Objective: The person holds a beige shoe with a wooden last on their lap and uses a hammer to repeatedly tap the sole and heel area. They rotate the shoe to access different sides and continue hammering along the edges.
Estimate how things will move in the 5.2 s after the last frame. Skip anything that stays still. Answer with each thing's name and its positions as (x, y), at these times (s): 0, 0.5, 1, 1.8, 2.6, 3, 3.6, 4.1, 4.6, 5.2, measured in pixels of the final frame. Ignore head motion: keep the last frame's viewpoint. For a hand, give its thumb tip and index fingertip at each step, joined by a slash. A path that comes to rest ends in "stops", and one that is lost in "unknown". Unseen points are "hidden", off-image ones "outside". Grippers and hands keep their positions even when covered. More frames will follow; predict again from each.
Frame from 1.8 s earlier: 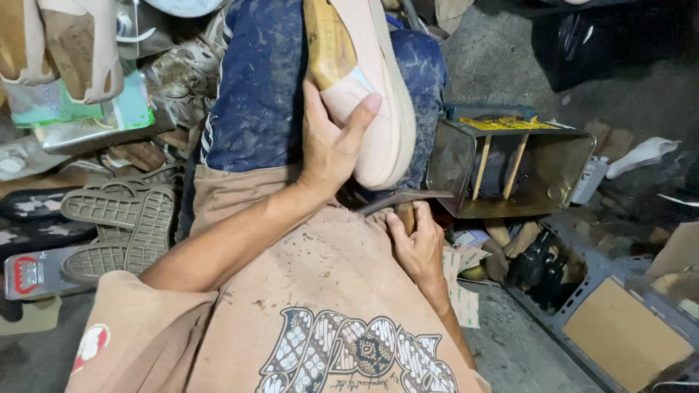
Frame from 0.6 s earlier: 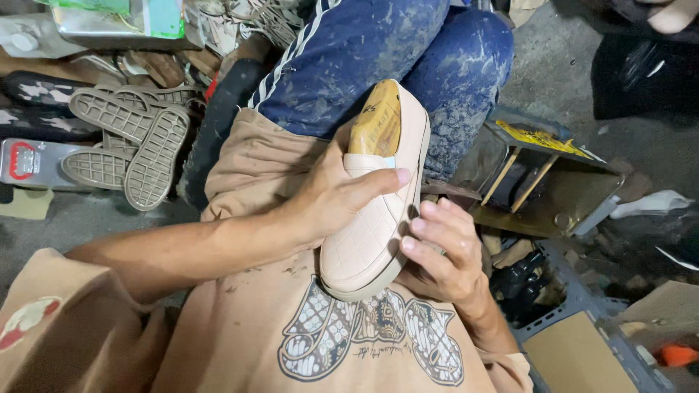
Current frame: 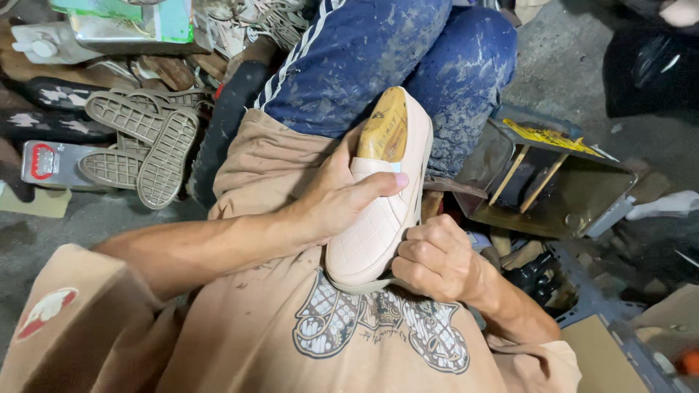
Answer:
beige shoe on wooden last: (384, 191) (412, 169) (414, 135) (406, 80) (463, 57) (455, 47) (454, 41) stops
cobbler's hammer with wooden handle: (436, 187) (436, 187) (436, 187) (436, 187) (534, 246) (514, 228) (502, 218) (523, 191) (517, 198) (520, 193)
left hand: (409, 186)/(383, 130) (423, 181)/(419, 100) (445, 112)/(422, 58) (452, 66)/outside (453, 32)/outside (442, 22)/outside (448, 33)/outside (443, 35)/outside (441, 39)/outside (444, 41)/outside
right hand: (387, 274)/(395, 272) (445, 277)/(525, 214) (426, 215)/(442, 216) (453, 222)/(456, 239) (509, 236)/(511, 207) (473, 204)/(498, 187) (470, 185)/(483, 176) (477, 166)/(481, 155) (468, 180)/(478, 163) (477, 170)/(489, 159)

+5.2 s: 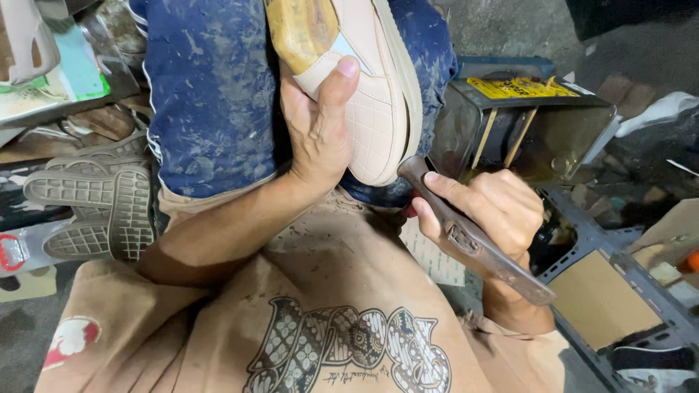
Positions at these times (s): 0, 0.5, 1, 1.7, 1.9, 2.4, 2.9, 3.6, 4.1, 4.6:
cobbler's hammer with wooden handle: (463, 236) (474, 202) (467, 226) (467, 210) (469, 197) (465, 212) (468, 205) (473, 190) (469, 199) (477, 173)
left hand: (346, 72)/(314, 20) (347, 76)/(317, 24) (350, 75)/(323, 22) (350, 76)/(325, 21) (352, 75)/(324, 23) (356, 77)/(326, 22) (359, 79)/(331, 31) (356, 81)/(330, 25) (360, 83)/(334, 30) (364, 82)/(341, 45)
right hand: (419, 204)/(431, 186) (418, 187)/(426, 173) (423, 194)/(436, 175) (416, 186)/(425, 167) (415, 175)/(424, 159) (414, 196)/(425, 172) (420, 180)/(428, 161) (414, 178)/(426, 156) (419, 174)/(434, 153) (418, 157)/(429, 142)

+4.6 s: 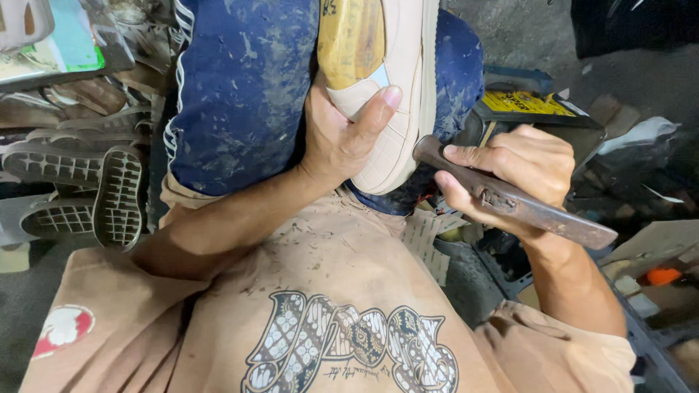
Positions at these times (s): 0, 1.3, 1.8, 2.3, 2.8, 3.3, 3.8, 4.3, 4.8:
beige shoe on wooden last: (380, 74) (383, 81) (383, 111) (382, 102) (382, 103) (381, 109) (382, 97) (380, 168) (380, 156)
cobbler's hammer with wooden handle: (497, 200) (489, 196) (475, 234) (469, 230) (482, 217) (490, 175) (483, 194) (521, 213) (458, 232)
left hand: (393, 98)/(372, 55) (388, 110)/(370, 52) (388, 139)/(366, 80) (387, 137)/(363, 77) (383, 139)/(361, 81) (386, 139)/(359, 80) (381, 139)/(356, 77) (372, 153)/(344, 72) (386, 132)/(366, 53)
right hand: (439, 177)/(450, 163) (432, 178)/(445, 164) (433, 207)/(448, 193) (428, 199)/(439, 180) (436, 194)/(448, 175) (425, 172)/(435, 163) (434, 169)/(440, 151) (463, 201)/(470, 182) (416, 207)/(430, 192)

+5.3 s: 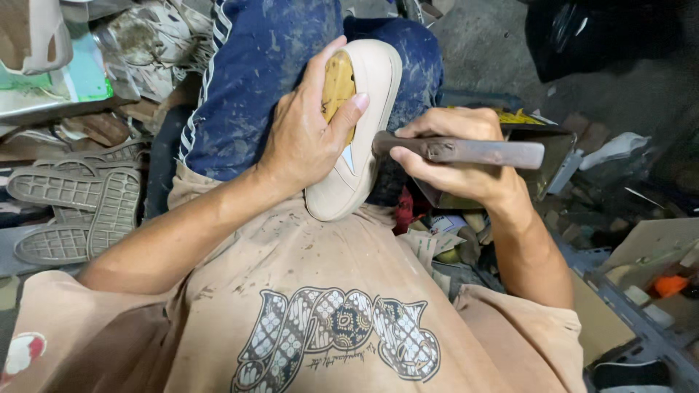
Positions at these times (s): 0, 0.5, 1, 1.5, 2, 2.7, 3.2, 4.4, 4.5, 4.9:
beige shoe on wooden last: (356, 128) (355, 126) (356, 130) (354, 126) (358, 128) (360, 121) (362, 124) (364, 117) stops
cobbler's hammer with wooden handle: (442, 151) (429, 190) (450, 150) (435, 176) (458, 138) (450, 164) (474, 119) (491, 75) (498, 90) (495, 78)
left hand: (361, 102)/(342, 46) (359, 106)/(337, 46) (361, 113)/(341, 50) (360, 114)/(338, 50) (364, 116)/(344, 51) (366, 118)/(345, 52) (368, 121)/(349, 55) (367, 128)/(353, 57) stops
right hand: (394, 155)/(407, 146) (391, 166)/(407, 149) (402, 145)/(412, 134) (396, 151)/(416, 135) (411, 131)/(428, 130) (409, 135)/(429, 125) (416, 115)/(431, 105) (426, 96)/(438, 79) (429, 99)/(440, 82) (425, 86)/(441, 76)

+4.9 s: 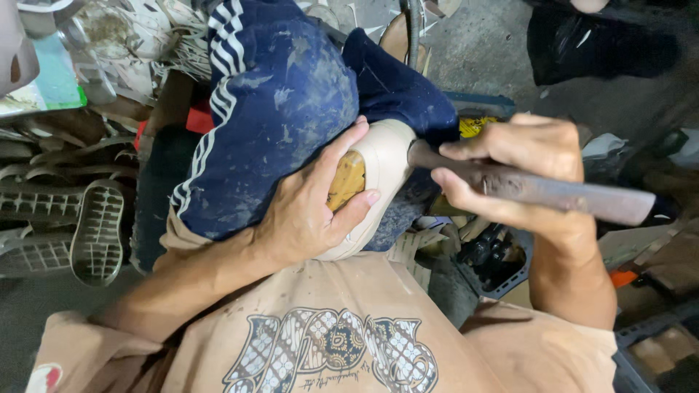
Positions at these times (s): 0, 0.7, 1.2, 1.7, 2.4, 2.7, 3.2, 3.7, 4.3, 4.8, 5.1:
beige shoe on wooden last: (369, 188) (363, 211) (368, 212) (418, 251) (447, 214) (447, 227) (408, 203) (399, 195) (381, 208) (364, 142) (362, 148)
cobbler's hammer with wooden handle: (505, 183) (515, 202) (431, 266) (520, 276) (467, 298) (493, 300) (478, 300) (460, 303) (540, 272) (455, 285) (443, 289)
left hand: (373, 200)/(361, 131) (353, 196)/(350, 123) (364, 190)/(356, 125) (413, 265)/(436, 186) (436, 201)/(419, 182) (431, 231)/(414, 201) (413, 237)/(400, 218) (396, 243)/(393, 222) (315, 297)/(306, 238) (360, 158)/(360, 135) (361, 161)/(358, 139)
right hand: (435, 177)/(451, 166) (514, 217)/(493, 200) (397, 251)/(408, 232) (472, 269)/(473, 239) (444, 257)/(469, 247) (454, 270)/(462, 249) (433, 267)/(444, 250) (429, 273)/(435, 252) (472, 256)/(479, 235) (423, 263)/(437, 245) (411, 263)/(430, 247)

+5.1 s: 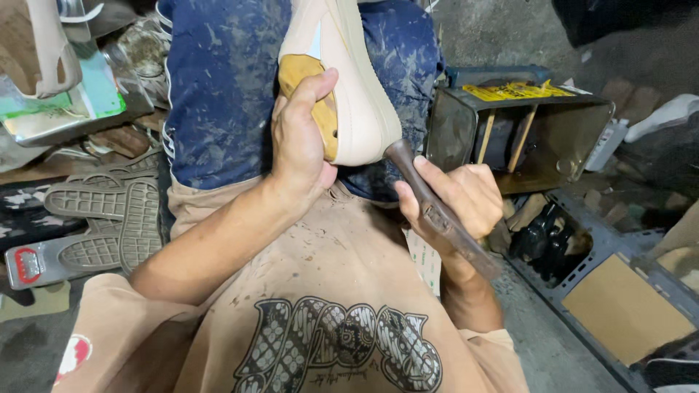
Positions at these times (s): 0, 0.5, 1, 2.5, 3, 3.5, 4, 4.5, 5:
beige shoe on wooden last: (339, 79) (333, 79) (341, 74) (335, 137) (337, 134) (310, 160) (273, 296) (317, 156) (327, 149)
cobbler's hammer with wooden handle: (439, 215) (429, 205) (425, 184) (423, 214) (407, 215) (396, 200) (410, 204) (434, 197) (445, 210)
left hand: (330, 82)/(332, 68) (345, 85)/(325, 62) (339, 89)/(319, 63) (342, 115)/(316, 44) (338, 105)/(311, 46) (296, 187)/(302, 77) (257, 321)/(322, 202) (314, 193)/(277, 77) (331, 182)/(289, 86)
right hand: (399, 189)/(419, 171) (391, 193)/(393, 175) (380, 172)/(384, 162) (385, 198)/(394, 182) (372, 188)/(387, 176) (388, 207)/(378, 209) (390, 239)/(412, 213) (415, 215)/(418, 206) (410, 198)/(412, 185)

